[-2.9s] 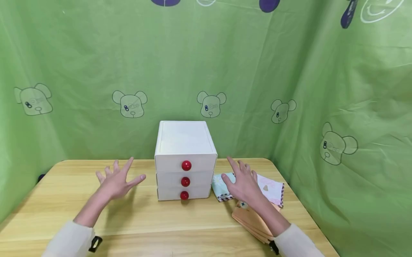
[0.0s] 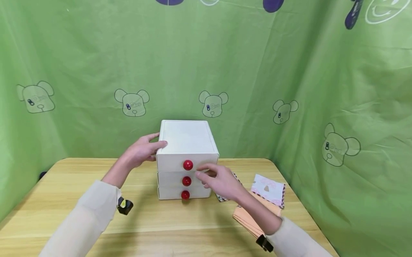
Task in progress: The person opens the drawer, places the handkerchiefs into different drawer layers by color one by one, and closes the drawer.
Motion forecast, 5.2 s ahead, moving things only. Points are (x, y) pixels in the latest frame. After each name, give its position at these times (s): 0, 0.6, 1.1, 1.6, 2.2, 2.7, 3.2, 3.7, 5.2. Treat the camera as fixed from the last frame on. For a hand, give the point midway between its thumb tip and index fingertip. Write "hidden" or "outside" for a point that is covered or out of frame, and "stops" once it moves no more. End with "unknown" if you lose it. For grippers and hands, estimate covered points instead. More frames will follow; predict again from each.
white top drawer with red knob: (187, 163) (187, 163) (187, 163) (187, 163) (187, 163) (187, 163) (187, 164) (187, 168) (189, 185)
right hand: (206, 171) (201, 166) (199, 164) (197, 162) (197, 163) (197, 163) (197, 165) (197, 172) (199, 198)

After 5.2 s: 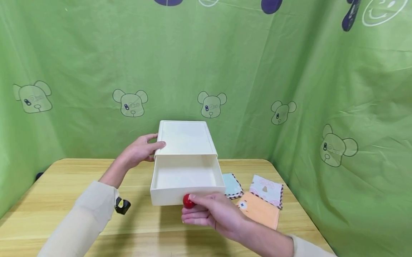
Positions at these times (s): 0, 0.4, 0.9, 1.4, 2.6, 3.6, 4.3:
right hand: (197, 199) (198, 200) (198, 201) (198, 202) (205, 210) (246, 161) (265, 164)

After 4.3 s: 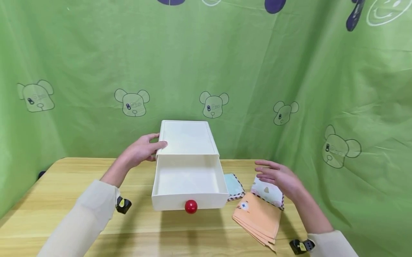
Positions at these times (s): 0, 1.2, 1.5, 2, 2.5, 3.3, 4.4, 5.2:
right hand: (267, 165) (267, 193) (267, 197) (266, 201) (267, 203) (266, 205) (267, 201) (268, 199)

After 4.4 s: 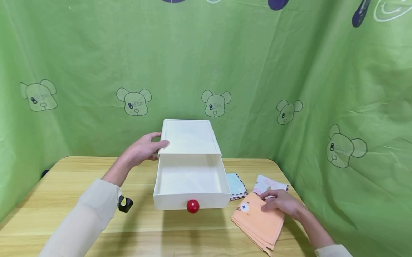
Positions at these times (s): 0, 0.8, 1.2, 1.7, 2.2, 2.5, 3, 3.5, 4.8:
orange bear handkerchief: (259, 221) (260, 219) (258, 217) (258, 208) (257, 194) (256, 185) (258, 167) (255, 153) (222, 144)
right hand: (270, 201) (271, 199) (270, 198) (268, 189) (269, 178) (269, 168) (274, 152) (273, 138) (242, 126)

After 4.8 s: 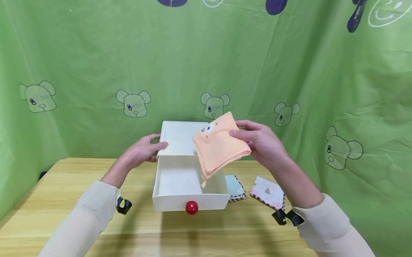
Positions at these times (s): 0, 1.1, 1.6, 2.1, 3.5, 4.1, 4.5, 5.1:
orange bear handkerchief: (220, 146) (193, 161) (192, 165) (192, 169) (193, 174) (195, 175) (193, 175) (185, 176)
right hand: (240, 128) (216, 144) (215, 152) (214, 159) (217, 167) (218, 169) (216, 168) (211, 170)

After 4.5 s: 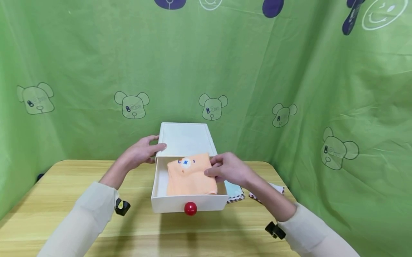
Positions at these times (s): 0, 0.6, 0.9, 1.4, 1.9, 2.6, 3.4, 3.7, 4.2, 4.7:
right hand: (215, 169) (209, 171) (212, 174) (216, 170) (219, 162) (216, 158) (202, 188) (199, 209) (199, 220) (197, 211)

